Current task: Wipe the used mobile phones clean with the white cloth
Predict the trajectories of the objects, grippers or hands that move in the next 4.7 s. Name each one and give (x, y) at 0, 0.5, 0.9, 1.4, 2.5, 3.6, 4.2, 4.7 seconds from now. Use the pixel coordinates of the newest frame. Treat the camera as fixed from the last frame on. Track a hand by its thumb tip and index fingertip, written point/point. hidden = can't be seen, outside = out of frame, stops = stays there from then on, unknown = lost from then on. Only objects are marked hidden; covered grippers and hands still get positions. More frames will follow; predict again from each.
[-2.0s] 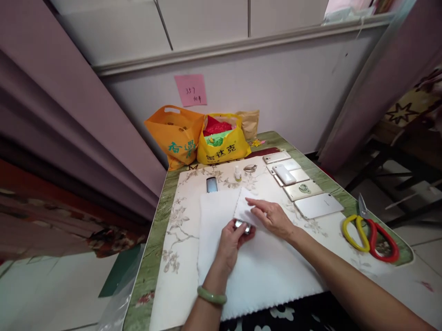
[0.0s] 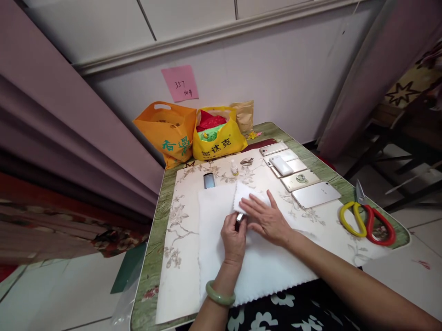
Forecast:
small silver mobile phone: (239, 218) (242, 215) (242, 213) (244, 209) (238, 215) (236, 219) (242, 208) (245, 218)
left hand: (244, 221)/(243, 214) (246, 220)/(243, 212) (246, 220)/(243, 209) (248, 220)/(244, 211) (240, 216)/(235, 212) (242, 221)/(237, 219) (245, 216)/(242, 216) (241, 209)/(245, 212)
right hand: (246, 230)/(239, 205) (245, 223)/(240, 199) (249, 211)/(245, 192) (251, 205)/(249, 198) (258, 198)/(258, 197) (247, 215)/(239, 201) (255, 207)/(247, 195) (256, 193)/(248, 195)

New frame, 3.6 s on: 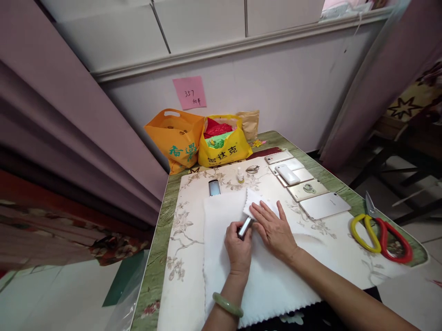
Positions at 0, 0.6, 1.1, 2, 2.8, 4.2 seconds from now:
small silver mobile phone: (244, 227) (251, 216) (254, 226) (240, 227) hidden (260, 198)
white cloth with zigzag edge: (258, 259) (262, 257) (266, 255) (262, 257) (267, 255) (270, 246)
left hand: (251, 229)/(246, 227) (254, 224)/(251, 224) (250, 218)/(254, 221) (236, 222)/(240, 220) unknown
right hand: (257, 224)/(248, 208) (263, 215)/(255, 203) (267, 201)/(257, 203) (256, 221)/(253, 215) (259, 216)/(255, 214) (265, 203)/(260, 202)

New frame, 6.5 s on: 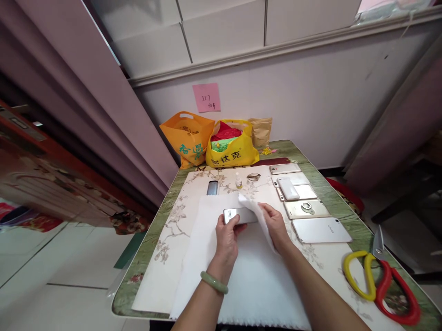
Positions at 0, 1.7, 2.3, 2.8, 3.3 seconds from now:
small silver mobile phone: (240, 216) (249, 220) (255, 226) (240, 226) (251, 221)
left hand: (239, 215)/(232, 211) (246, 219)/(246, 217) (254, 220)/(252, 224) (250, 229)/(246, 219) (253, 226)/(249, 220)

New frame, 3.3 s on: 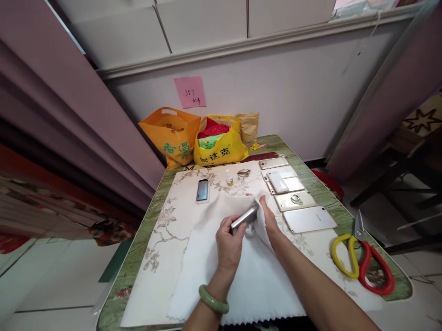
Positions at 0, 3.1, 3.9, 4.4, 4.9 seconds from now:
small silver mobile phone: (244, 218) (232, 219) (231, 220) (232, 218) (235, 220)
left hand: (246, 223)/(242, 217) (226, 210)/(226, 213) (228, 212)/(229, 213) (239, 216)/(237, 214) (233, 219)/(230, 216)

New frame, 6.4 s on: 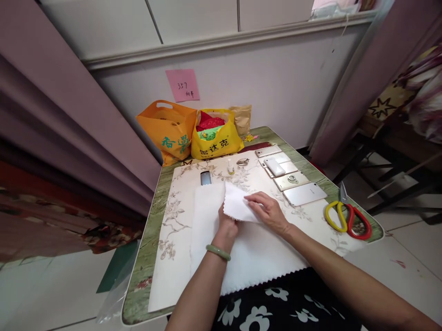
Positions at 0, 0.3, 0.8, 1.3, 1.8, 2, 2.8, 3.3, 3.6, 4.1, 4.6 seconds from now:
left hand: (232, 197)/(233, 194) (229, 194)/(236, 193) (229, 197)/(236, 197) (222, 199)/(233, 193) (218, 195)/(235, 188) (217, 198)/(232, 193) (218, 197)/(233, 195) (218, 195)/(237, 187) (218, 198)/(236, 193) (217, 203)/(233, 200) (213, 201)/(231, 194)
right hand: (250, 205)/(244, 200) (240, 216)/(230, 200) (237, 208)/(229, 203) (225, 209)/(222, 192) (233, 196)/(233, 182) (229, 214)/(227, 195) (234, 218)/(230, 200) (230, 189)/(230, 181) (242, 175)/(241, 187) (230, 215)/(222, 207) (222, 210)/(220, 194)

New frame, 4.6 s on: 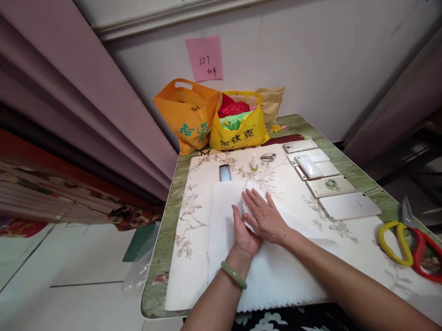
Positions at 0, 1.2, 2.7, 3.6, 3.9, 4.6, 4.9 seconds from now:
left hand: (236, 205)/(255, 197) (237, 205)/(259, 198) (246, 204)/(259, 200) (238, 207)/(253, 200) (238, 205)/(257, 198) (243, 205)/(259, 199) (256, 210)/(261, 203)
right hand: (244, 215)/(243, 195) (259, 208)/(260, 189) (310, 235)/(304, 213) (239, 222)/(240, 200) (246, 199)/(250, 182) (251, 199)/(251, 185) (270, 196)/(269, 190)

